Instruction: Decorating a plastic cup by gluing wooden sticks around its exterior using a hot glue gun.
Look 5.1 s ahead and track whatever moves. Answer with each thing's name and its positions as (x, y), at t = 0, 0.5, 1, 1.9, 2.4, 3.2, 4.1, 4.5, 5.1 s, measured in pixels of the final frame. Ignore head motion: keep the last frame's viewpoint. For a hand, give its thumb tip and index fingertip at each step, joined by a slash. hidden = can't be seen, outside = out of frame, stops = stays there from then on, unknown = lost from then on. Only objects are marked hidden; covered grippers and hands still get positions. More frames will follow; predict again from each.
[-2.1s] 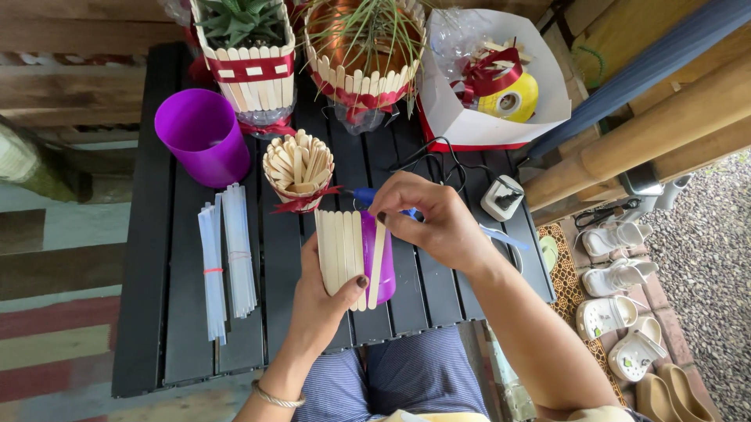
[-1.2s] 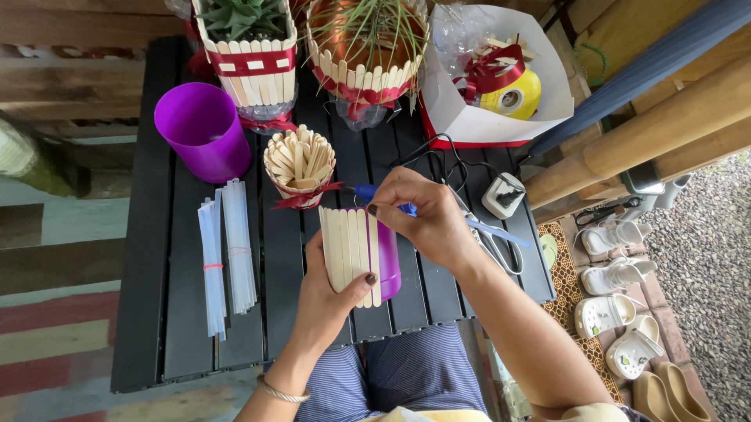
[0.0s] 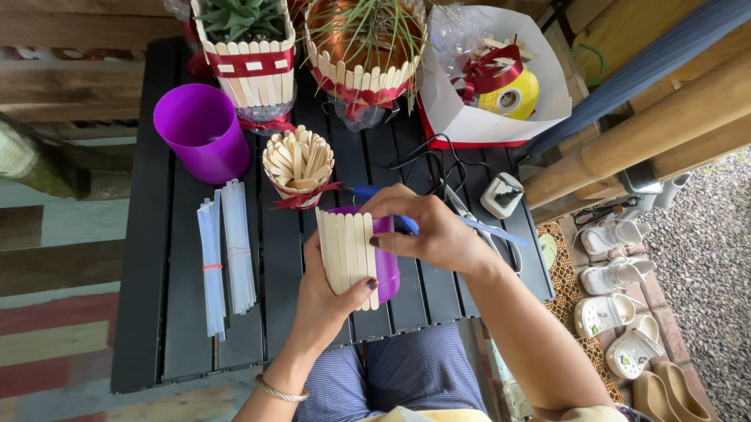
purple cup partly covered with wooden sticks: (358, 256) (360, 255) (362, 251) (363, 264) (358, 263) (372, 256) (375, 276) (381, 276) (380, 267)
wooden craft stick: (371, 260) (373, 259) (370, 260) (375, 276) (367, 270) (383, 267) (389, 297) (394, 294) (371, 283)
left hand: (370, 282)/(333, 226) (372, 278)/(336, 225) (370, 280)/(343, 227) (367, 267)/(327, 215) (355, 260)/(326, 222) (386, 291)/(333, 217) (384, 314)/(350, 240) (394, 321)/(351, 230) (377, 318)/(365, 244)
right hand: (376, 242)/(364, 224) (374, 240)/(374, 236) unknown

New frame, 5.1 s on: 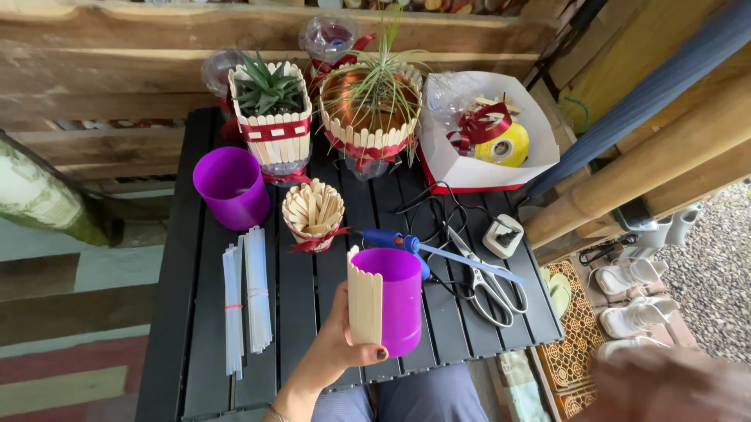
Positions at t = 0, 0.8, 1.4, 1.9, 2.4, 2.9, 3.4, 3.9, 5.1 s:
purple cup partly covered with wooden sticks: (386, 301) (357, 294) (363, 294) (365, 289) (368, 289) (368, 289) (364, 290) stops
wooden craft stick: (378, 316) (341, 300) (354, 304) (358, 291) (368, 291) (368, 290) (365, 291) (362, 295) (360, 305)
wooden craft stick: hidden hidden (361, 192) (394, 287) (381, 291) (376, 290) (373, 292) (368, 295) hidden
left hand: (383, 350)/(372, 280) (359, 321)/(337, 271) (374, 334)/(335, 264) (357, 307)/(339, 260) (371, 308)/(339, 257) (371, 308)/(339, 257) (369, 312)/(334, 258) (367, 319)/(328, 257) (364, 323)/(332, 261)

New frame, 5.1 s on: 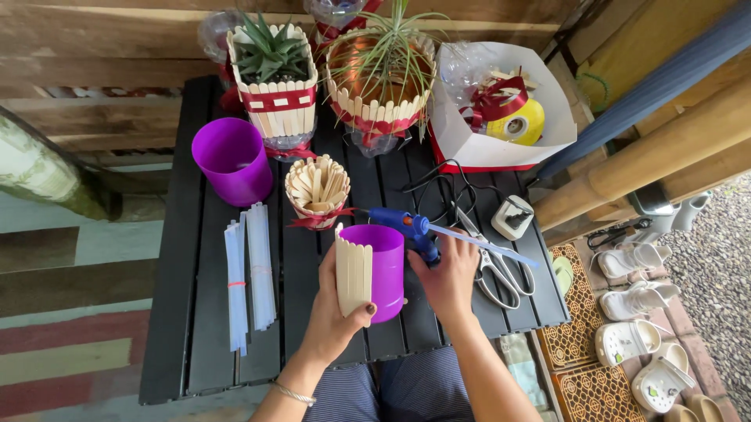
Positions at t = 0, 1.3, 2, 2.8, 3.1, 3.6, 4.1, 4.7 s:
purple cup partly covered with wooden sticks: (370, 273) (391, 286) (388, 286) (389, 285) (389, 286) (388, 283) stops
blue hot glue gun: (405, 224) (477, 308) (471, 305) (471, 304) (471, 305) (469, 307) (467, 316) (463, 317)
wooden craft stick: (367, 286) (394, 293) (393, 294) (394, 294) (394, 296) (393, 293) (391, 289) (389, 289)
left hand: (371, 305)/(339, 241) (389, 307)/(357, 251) (388, 309)/(353, 252) (390, 309)/(354, 250) (390, 309)/(355, 251) (388, 307)/(354, 250) (386, 305)/(352, 247) (384, 305)/(349, 246)
right hand: (414, 252)/(433, 234) (464, 331)/(464, 315) (461, 329)/(461, 325) (457, 332)/(465, 317) (457, 334)/(465, 316) (455, 336)/(468, 311) (452, 344)/(466, 322) (449, 345)/(466, 324)

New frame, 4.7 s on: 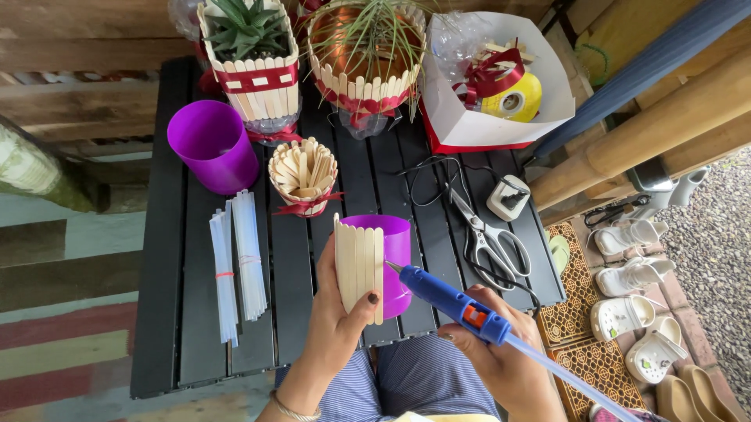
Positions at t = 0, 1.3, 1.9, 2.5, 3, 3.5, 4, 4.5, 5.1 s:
purple cup partly covered with wooden sticks: (373, 267) (372, 259) (369, 254) (367, 251) (373, 258) (379, 268) (376, 268) (370, 257) (370, 259)
blue hot glue gun: (454, 304) (450, 331) (448, 335) (446, 337) (453, 327) (462, 294) (460, 294) (451, 326) (453, 315)
wooden craft stick: (379, 275) (377, 266) (374, 260) (372, 256) (378, 264) (385, 278) (384, 277) (376, 265) (375, 265)
left hand: (374, 292)/(337, 233) (371, 283)/(337, 225) (369, 277)/(334, 222) (366, 274)/(331, 219) (373, 283)/(337, 226) (379, 295)/(341, 234) (376, 295)/(338, 233) (371, 284)/(333, 223) (370, 284)/(334, 226)
right hand: (442, 330)/(459, 308) (440, 357)/(458, 337) (439, 362)/(457, 340) (437, 365)/(457, 340) (443, 354)/(462, 334) (450, 322)/(469, 304) (449, 323)/(471, 301) (443, 354)/(465, 332) (443, 343)/(470, 320)

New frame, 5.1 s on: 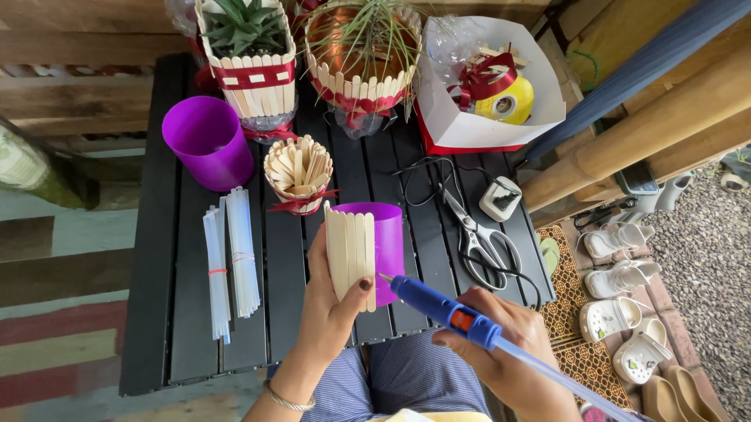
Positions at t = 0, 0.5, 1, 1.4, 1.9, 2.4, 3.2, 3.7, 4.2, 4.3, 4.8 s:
blue hot glue gun: (446, 312) (442, 327) (442, 326) (455, 298) (454, 297) (457, 276) (450, 301) (439, 330) (450, 302) (455, 290) (466, 279)
wooden craft stick: (370, 261) (365, 255) (369, 255) (377, 268) (379, 267) (380, 270) (376, 262) (363, 250) (376, 264) (378, 269) (379, 274)
right hand: (436, 339)/(462, 317) (435, 356)/(458, 332) (435, 355)/(457, 332) (445, 326)/(469, 306) (443, 324)/(467, 304) (446, 303)/(466, 283) (441, 328)/(465, 304) (431, 357)/(454, 336) (440, 328)/(466, 307) (443, 319)/(467, 298) (452, 304)/(472, 287)

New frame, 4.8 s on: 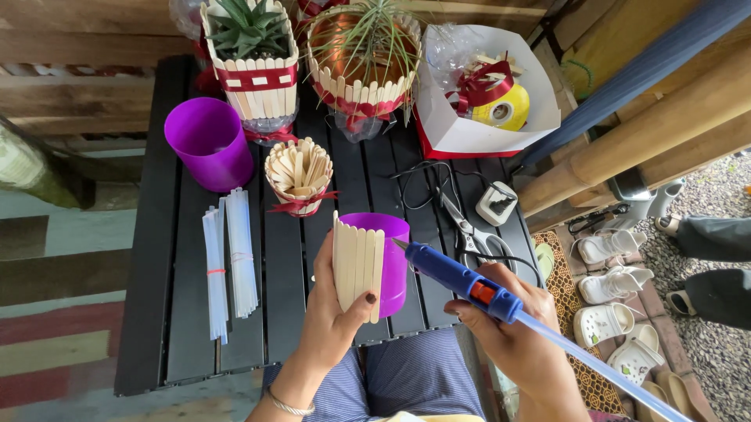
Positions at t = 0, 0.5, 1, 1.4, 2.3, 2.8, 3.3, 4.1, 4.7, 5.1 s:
purple cup partly covered with wooden sticks: (371, 266) (372, 265) (372, 266) (326, 274) (319, 278) (341, 264) (348, 253) (364, 253) (373, 261) (378, 263)
blue hot glue gun: (464, 281) (457, 282) (460, 280) (462, 223) (387, 199) stops
wooden craft stick: (378, 277) (378, 276) (379, 277) (327, 291) (316, 301) (338, 275) (347, 255) (370, 255) (378, 265) (382, 267)
wooden craft stick: hidden hidden hidden (369, 270) (369, 270) (385, 272) (426, 257) (396, 264) stops
left hand: (372, 293)/(336, 232) (372, 293)/(336, 231) (373, 292)/(337, 230) (327, 305)/(287, 254) (318, 310)/(269, 251) (334, 286)/(303, 238) (349, 281)/(316, 228) (373, 280)/(331, 219) (392, 305)/(337, 226) (393, 306)/(342, 227)
right hand: (449, 306)/(469, 290) (445, 308)/(466, 294) (445, 308)/(465, 288) (452, 251)/(465, 222) (408, 251)/(418, 247) (393, 275)/(397, 278) (452, 294)/(454, 286) (410, 230)/(412, 210) (400, 224)/(409, 197) (395, 222)/(410, 192)

